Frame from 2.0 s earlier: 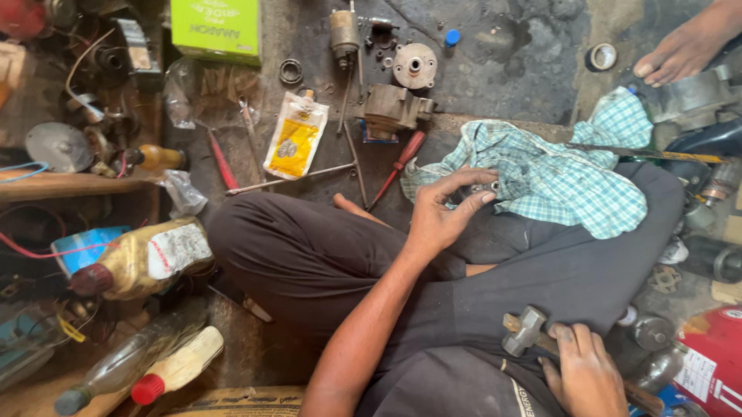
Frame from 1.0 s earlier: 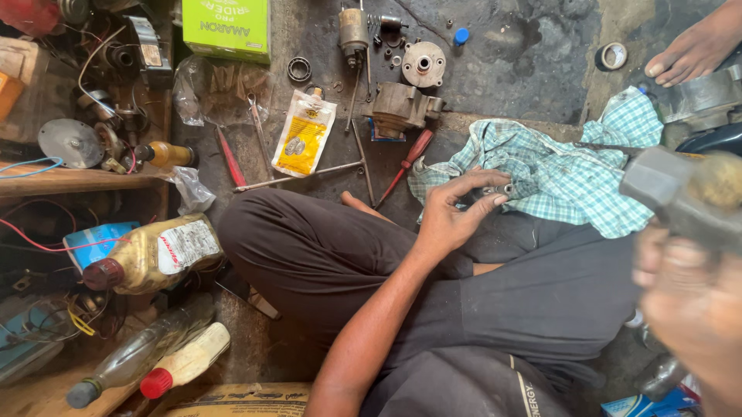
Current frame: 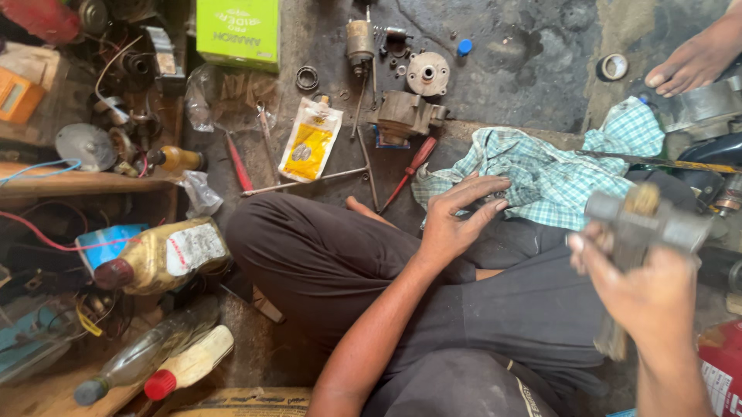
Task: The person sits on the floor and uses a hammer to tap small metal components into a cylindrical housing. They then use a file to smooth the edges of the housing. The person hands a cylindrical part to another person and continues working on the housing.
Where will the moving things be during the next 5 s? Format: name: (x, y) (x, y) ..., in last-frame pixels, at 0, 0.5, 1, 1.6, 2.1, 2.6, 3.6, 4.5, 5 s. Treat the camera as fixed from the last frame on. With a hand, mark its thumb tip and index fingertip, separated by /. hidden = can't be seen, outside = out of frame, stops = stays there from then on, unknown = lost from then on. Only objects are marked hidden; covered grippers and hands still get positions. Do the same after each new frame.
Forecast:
hammer with wooden handle: (634, 243) (608, 267) (571, 210) (542, 203) (533, 203) (527, 204) (558, 205) (567, 199) (612, 213)
right hand: (579, 239)/(588, 230) (563, 262)/(574, 256) (535, 208)/(546, 194) (522, 209)/(532, 187) (517, 211)/(528, 186) (514, 208)/(525, 186) (541, 226)/(569, 215) (530, 209)/(546, 198) (573, 201)/(579, 193)

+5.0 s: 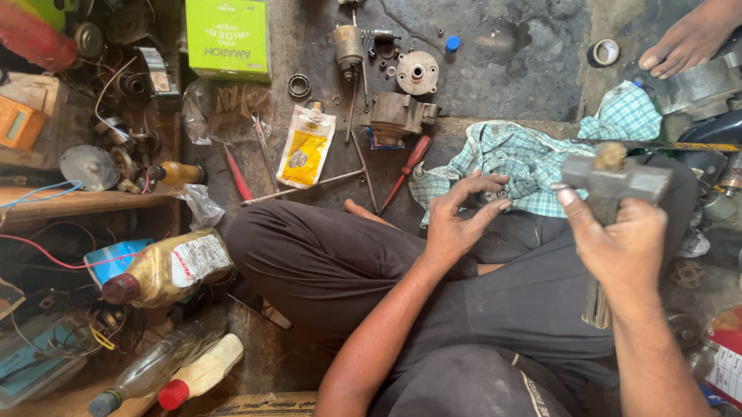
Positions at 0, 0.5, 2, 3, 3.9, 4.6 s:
hammer with wooden handle: (606, 202) (573, 216) (520, 188) (531, 189) (523, 184) (553, 197)
left hand: (508, 203)/(499, 189) (505, 203)/(499, 190) (491, 202)/(482, 179) (497, 195)/(486, 175) (497, 196)/(490, 176) (497, 192)/(493, 176)
right hand: (566, 193)/(572, 183) (538, 207)/(543, 200) (500, 179)/(497, 185) (506, 196)/(519, 179) (504, 197)/(514, 178) (535, 218)/(552, 187)

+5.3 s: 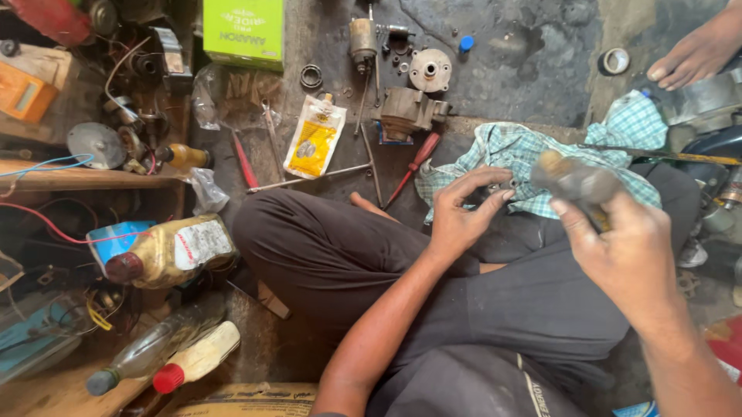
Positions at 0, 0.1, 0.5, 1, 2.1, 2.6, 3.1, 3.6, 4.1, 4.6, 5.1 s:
hammer with wooden handle: (580, 189) (595, 189) (549, 194) (596, 209) (564, 340) (564, 340) (564, 340) (564, 340) (564, 347) (558, 347) (558, 342)
right hand: (560, 210)/(577, 193) (567, 202)/(582, 187) (515, 203)/(528, 191) (556, 206)/(564, 197) (537, 209)/(540, 199) (516, 187)/(514, 181) (517, 189)/(516, 181) (519, 185)/(517, 178) (553, 367)/(559, 356) (542, 375)/(549, 368) (549, 366)/(548, 341)

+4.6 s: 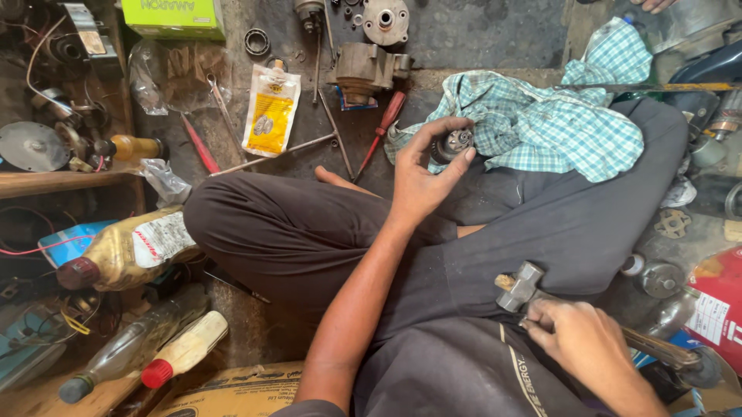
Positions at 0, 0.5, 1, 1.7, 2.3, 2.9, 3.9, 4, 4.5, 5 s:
small metal ring: hidden hidden (492, 139) (476, 141) (479, 138) (483, 135) (499, 130) (500, 129) (497, 132) (493, 134)
right hand: (525, 327)/(533, 319) (529, 319)/(527, 295) (494, 148)/(505, 126) (489, 146)/(493, 132) (485, 145)/(488, 133) (491, 140)/(492, 126) (489, 144)/(490, 131) (512, 130)/(514, 122) (492, 152)/(483, 136) (490, 158)/(482, 141)

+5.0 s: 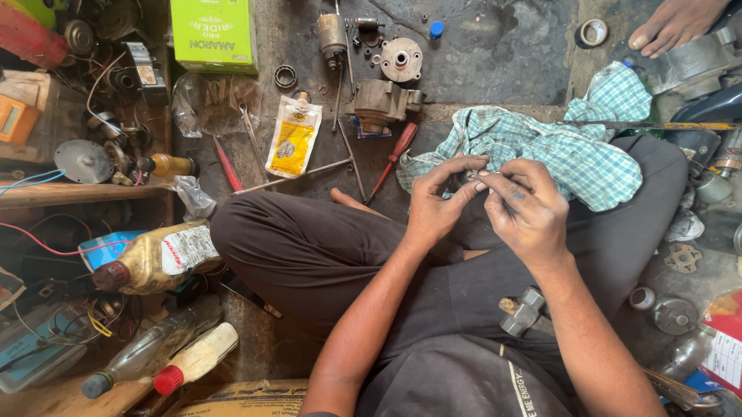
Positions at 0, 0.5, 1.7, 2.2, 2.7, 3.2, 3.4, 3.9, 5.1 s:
small metal ring: (496, 165) (493, 167) (478, 169) hidden hidden hidden hidden hidden (514, 164)
left hand: (483, 184)/(480, 164) (485, 185)/(482, 163) (468, 178)/(469, 158) (463, 183)/(469, 152) (472, 186)/(469, 161) (477, 187)/(475, 161) (472, 186)/(475, 158) (472, 186)/(476, 161) (478, 182)/(472, 158)
right hand: (494, 187)/(485, 170) (499, 175)/(502, 163) (486, 176)/(487, 164) (456, 212)/(463, 210) (429, 210)/(432, 190) (488, 187)/(491, 176) (483, 177)/(485, 164) (484, 186)/(480, 168) (515, 173)/(522, 155)

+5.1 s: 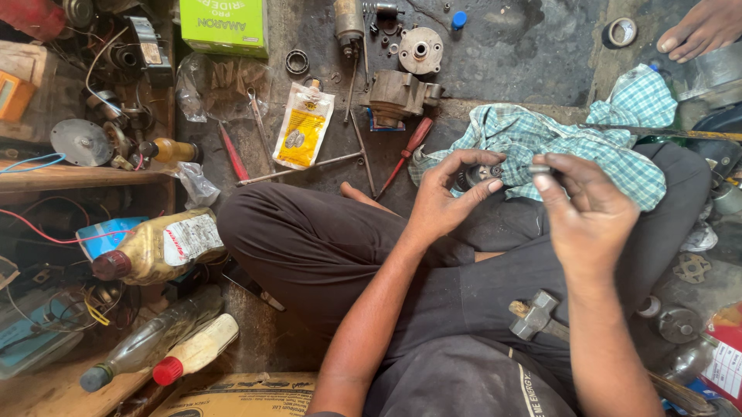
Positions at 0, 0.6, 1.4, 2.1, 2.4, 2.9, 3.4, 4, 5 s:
hammer with wooden handle: (552, 327) (552, 327) (552, 327) (552, 327) (552, 327) (597, 277) (564, 178) (607, 181) (539, 191)
small metal ring: (539, 170) (500, 168) (497, 169) (500, 169) (502, 165) (502, 166) (506, 168) (510, 173) hidden
left hand: (498, 186)/(493, 160) (497, 183)/(494, 159) (497, 181)/(494, 161) (500, 180)/(498, 162) (497, 176)/(494, 159) (498, 177)/(495, 160) (501, 177)/(499, 162) (509, 187)/(506, 166) (500, 198)/(485, 144)
right hand: (538, 179)/(548, 162) (508, 175)/(512, 168) (505, 176)/(510, 167) (508, 179)/(510, 165) (559, 304)/(566, 283) (582, 297)/(592, 279) (565, 197)/(585, 161) (577, 195)/(594, 178) (519, 196)/(528, 180)

